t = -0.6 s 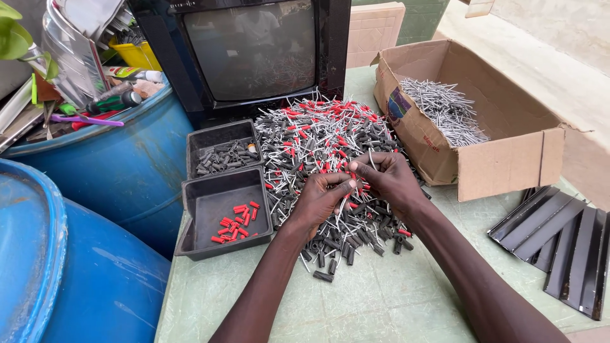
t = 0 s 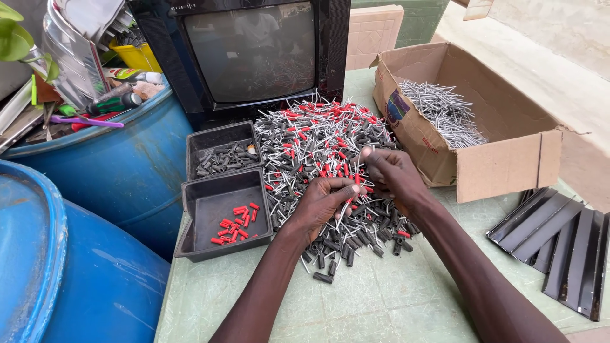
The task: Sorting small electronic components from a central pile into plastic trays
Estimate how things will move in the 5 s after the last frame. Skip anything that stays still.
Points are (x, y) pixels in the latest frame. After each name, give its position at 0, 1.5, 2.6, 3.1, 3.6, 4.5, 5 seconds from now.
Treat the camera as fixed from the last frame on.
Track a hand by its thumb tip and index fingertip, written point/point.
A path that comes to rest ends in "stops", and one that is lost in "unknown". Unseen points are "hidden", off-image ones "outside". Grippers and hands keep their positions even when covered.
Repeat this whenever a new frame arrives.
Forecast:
bunch of red-capped components: (356, 183) (346, 180) (317, 169) (295, 162) (341, 179) (346, 186) (341, 179)
small bunch of bare metal pins: (373, 164) (367, 161) (331, 187) (326, 190) (368, 164) (385, 164) (449, 111)
left hand: (362, 188)/(364, 190) (351, 176)/(353, 181) (316, 159)/(317, 159) (294, 150)/(297, 149) (347, 169)/(348, 169) (353, 178)/(354, 177) (348, 173)/(350, 173)
right hand: (361, 147)/(360, 165) (349, 159)/(352, 169) (316, 193)/(322, 207) (322, 190)/(321, 200) (343, 160)/(341, 167) (388, 143)/(383, 150) (463, 79)/(440, 109)

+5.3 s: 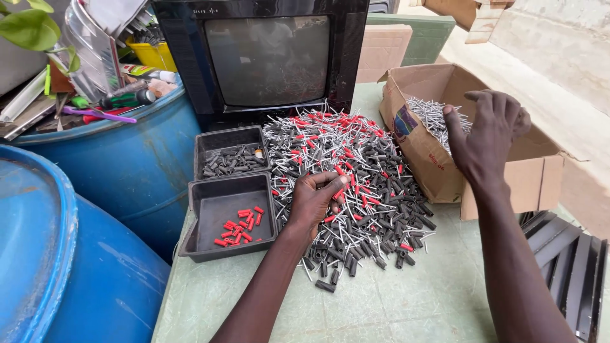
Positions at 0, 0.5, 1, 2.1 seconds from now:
bunch of red-capped components: (340, 186) (347, 186) (346, 196) (351, 177)
left hand: (349, 179)/(349, 177) (354, 192)/(353, 187) (352, 175)/(355, 159) (354, 183)/(357, 175)
right hand: (447, 108)/(466, 100) (350, 173)/(349, 176) (351, 163)/(341, 180) (360, 162)/(355, 171)

